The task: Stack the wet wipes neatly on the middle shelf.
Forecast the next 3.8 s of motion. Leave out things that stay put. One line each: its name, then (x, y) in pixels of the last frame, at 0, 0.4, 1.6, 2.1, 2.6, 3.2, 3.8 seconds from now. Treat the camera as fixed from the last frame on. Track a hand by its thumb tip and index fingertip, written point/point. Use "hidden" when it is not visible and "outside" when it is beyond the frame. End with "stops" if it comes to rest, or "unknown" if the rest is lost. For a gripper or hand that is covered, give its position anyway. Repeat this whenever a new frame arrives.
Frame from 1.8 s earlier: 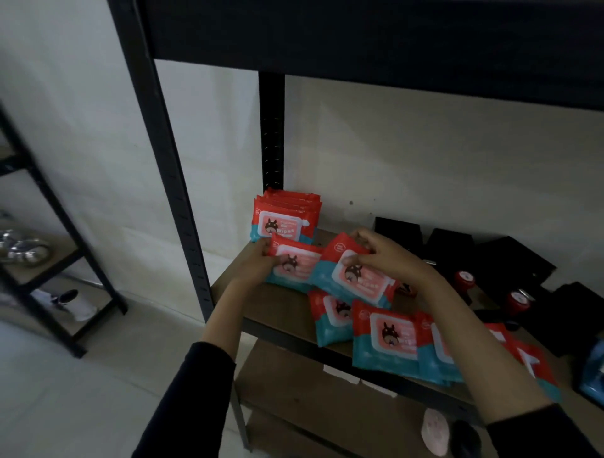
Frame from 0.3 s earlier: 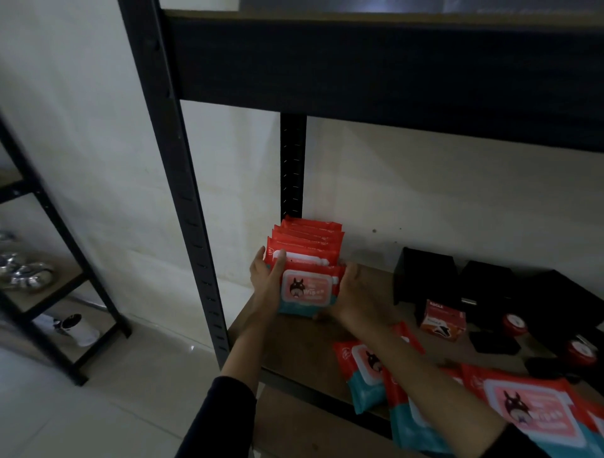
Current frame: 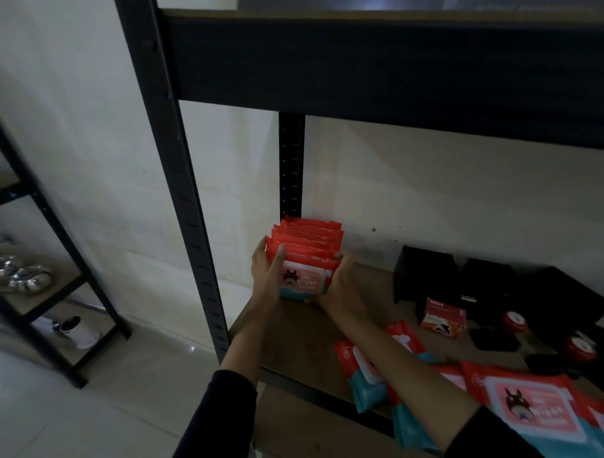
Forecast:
red and teal wet wipes pack: (362, 374) (362, 374) (313, 314) (285, 289) (304, 276) (297, 272) hidden
red and teal wet wipes pack: (415, 418) (415, 418) (406, 373) (307, 314) (306, 298) (295, 293) (287, 293)
left hand: (288, 244)/(268, 239) (289, 245)/(261, 234) (291, 303)/(284, 280) (274, 272)/(267, 263) (274, 267)/(263, 264) (274, 260)/(261, 258) (380, 284)/(362, 271)
right hand: (301, 291)/(331, 255) (304, 295)/(336, 258) (386, 376)/(383, 327) (297, 312)/(303, 285) (298, 319)/(336, 279) (290, 304)/(326, 273) (477, 319)/(485, 297)

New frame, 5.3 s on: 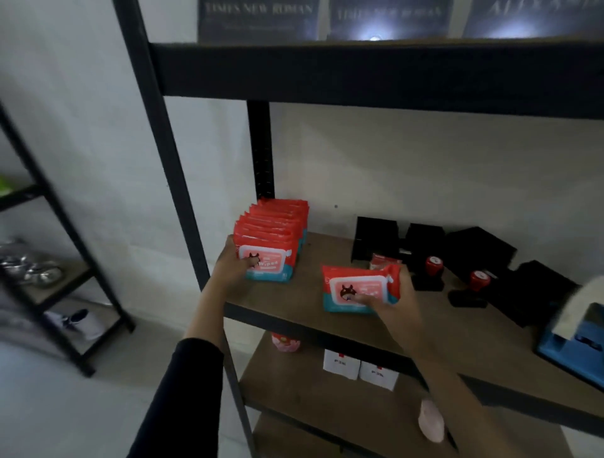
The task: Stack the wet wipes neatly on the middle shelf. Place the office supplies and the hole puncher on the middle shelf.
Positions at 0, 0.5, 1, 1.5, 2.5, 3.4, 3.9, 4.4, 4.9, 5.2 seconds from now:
pair of red and teal wet wipes packs: (360, 289) (277, 266) (259, 265) (260, 264) (252, 263) stops
red-handled black stamp: (431, 274) (431, 274) (431, 274) (431, 274) (431, 274) (424, 288) (417, 286) stops
red-handled black stamp: (474, 289) (474, 289) (474, 289) (474, 289) (474, 288) (460, 295) (454, 294) stops
small red staples box: (382, 263) (382, 263) (382, 263) (382, 263) (382, 263) (382, 263) (382, 263) (389, 266) (385, 270) (384, 280)
left hand: (259, 259)/(248, 243) (239, 236)/(230, 238) (246, 236)/(239, 234) (244, 236)/(234, 234) (415, 276)/(408, 262) (425, 302)/(419, 281) (412, 296)/(414, 279) (386, 271)/(387, 257) (373, 275)/(380, 259) (369, 278)/(384, 268)
right hand: (361, 297)/(374, 275) (275, 268)/(288, 253) (247, 263)/(294, 245) (251, 259)/(285, 240) (468, 301)/(480, 285) (448, 309)/(464, 290) (442, 308)/(457, 290) (441, 305)/(464, 288) stops

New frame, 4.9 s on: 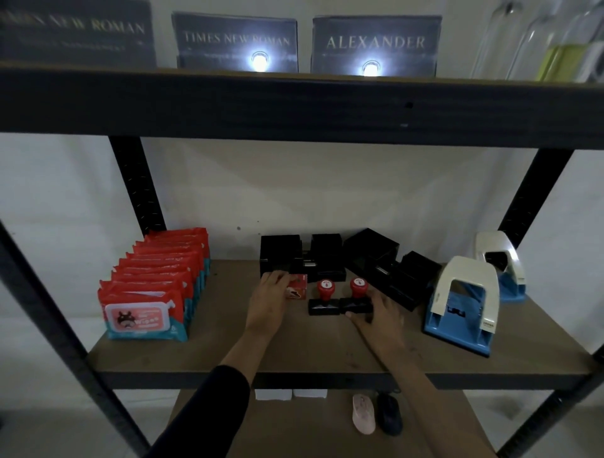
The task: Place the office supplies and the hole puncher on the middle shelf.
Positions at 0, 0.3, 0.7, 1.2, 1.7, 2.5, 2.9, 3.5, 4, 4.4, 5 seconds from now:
small red staples box: (295, 287) (295, 298) stops
black desk organizer: (302, 256) (302, 256) (302, 256) (302, 256) (294, 258) (293, 256) (296, 258) (295, 263) (292, 262) (292, 262) (287, 265)
black desk organizer: (392, 266) (392, 266) (392, 266) (389, 267) (390, 269) (384, 266) (386, 267) (384, 268) (381, 271) (381, 271) (376, 270)
left hand: (284, 295)/(288, 277) (280, 299)/(293, 286) (291, 293)/(288, 283) (287, 275)/(279, 262) (264, 268)/(264, 271) (265, 265)/(259, 244) (265, 265)/(258, 243) (264, 274)/(263, 265) (262, 274)/(257, 273) (262, 273)/(257, 260) (301, 230)/(293, 220)
right hand: (348, 311)/(364, 290) (349, 310)/(364, 289) (359, 315)/(369, 288) (368, 283)/(386, 241) (379, 290)/(389, 243) (385, 289)/(372, 240) (390, 292)/(373, 241) (391, 295)/(371, 244) (389, 298)/(370, 247) (387, 299)/(367, 247) (436, 235)/(434, 209)

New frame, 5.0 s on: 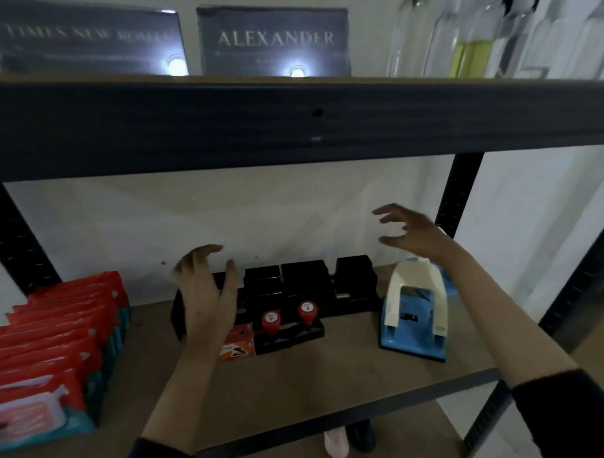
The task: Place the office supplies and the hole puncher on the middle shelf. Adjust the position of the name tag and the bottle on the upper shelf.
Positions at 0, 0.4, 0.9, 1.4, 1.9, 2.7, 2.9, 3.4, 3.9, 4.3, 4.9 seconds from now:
blue and cream hole puncher: (415, 309) (422, 306) (417, 302) (405, 277) (399, 274) (396, 270) (395, 270) (402, 262) stops
blue and cream hole puncher: (447, 280) (445, 261) (460, 262) (467, 267) (460, 266) (451, 262) (450, 262) (457, 260) (447, 261) stops
gray Times New Roman name tag: (90, 42) (90, 42) (90, 42) (90, 42) (90, 42) (90, 42) (90, 42) (90, 42) (90, 42) (90, 42) (120, 55)
left hand: (231, 262)/(220, 250) (463, 343)/(416, 280) (467, 341)/(436, 300) (447, 305)/(420, 288) (433, 302)/(407, 288) (427, 299)/(402, 287) (425, 298)/(401, 288) (423, 289)/(408, 278) (298, 281)/(290, 271) unknown
right hand: (379, 242)/(374, 215) (431, 273)/(453, 250) (434, 294)/(458, 263) (444, 296)/(473, 261) (443, 296)/(466, 258) (438, 287)/(466, 249) (440, 286)/(466, 250) (454, 270)/(466, 248) (357, 266)/(347, 255) unknown

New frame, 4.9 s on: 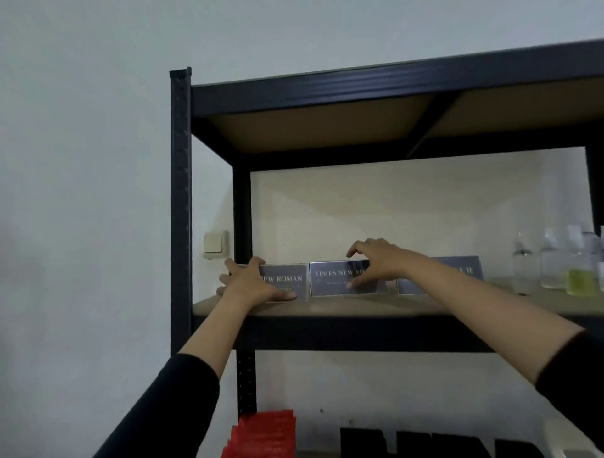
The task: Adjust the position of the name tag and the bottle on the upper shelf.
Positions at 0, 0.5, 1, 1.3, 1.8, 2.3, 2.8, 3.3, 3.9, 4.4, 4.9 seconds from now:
gray Alexander name tag: (441, 274) (441, 274) (441, 274) (441, 274) (438, 276) (425, 275) (427, 276) (428, 276) (429, 276) (430, 277) (424, 277)
left hand: (295, 296)/(263, 263) (293, 293)/(264, 264) (293, 292)/(264, 264) (301, 274)/(272, 244) (397, 294)/(379, 303) (395, 296)/(382, 305) (396, 297)/(380, 299) (397, 296)/(381, 298) (397, 295)/(382, 300) (397, 295)/(383, 303) (461, 294)/(456, 300)
right hand: (347, 285)/(347, 256) (339, 283)/(335, 265) (339, 283)/(333, 264) (358, 263)/(353, 244) (430, 286)/(423, 262) (415, 280)/(405, 262) (395, 265)/(387, 258) (377, 271)/(397, 275) (378, 273)/(405, 267) (390, 278)/(386, 272) (472, 235)/(467, 236)

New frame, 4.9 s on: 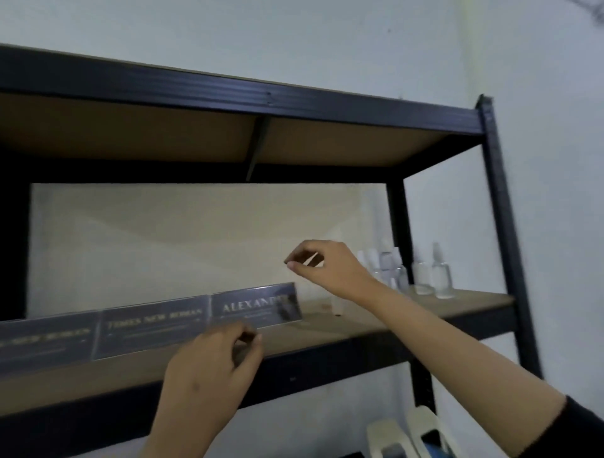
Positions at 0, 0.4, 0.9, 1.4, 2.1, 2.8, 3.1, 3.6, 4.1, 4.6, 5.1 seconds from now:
clear spray bottle: hidden (420, 282) (427, 279) (406, 276) stops
clear spray bottle: hidden (426, 270) (426, 270) (426, 270) (426, 270) (418, 270) (411, 273) (414, 275) (425, 275) stops
clear spray bottle: (442, 275) (442, 275) (442, 275) (442, 275) (442, 275) (442, 275) (442, 275) (442, 275) (432, 276) (431, 276) (454, 275)
left hand: (266, 333)/(264, 338) (394, 308)/(381, 310) (413, 308)/(392, 318) (422, 309)/(396, 319) (422, 309)/(396, 319) (420, 312)/(391, 317) (422, 315)/(391, 314) (419, 311)/(392, 319) (417, 308)/(393, 322) (422, 311)/(393, 319) (423, 312)/(394, 312)
right hand: (289, 263)/(286, 263) (430, 248)/(427, 249) (397, 294)/(418, 283) (384, 292)/(397, 288) (391, 283)/(394, 278) (404, 256)/(415, 256) (396, 262)/(407, 259) (395, 258)/(407, 246) (430, 296)/(434, 288) (423, 276)/(430, 268) (360, 253)/(354, 255)

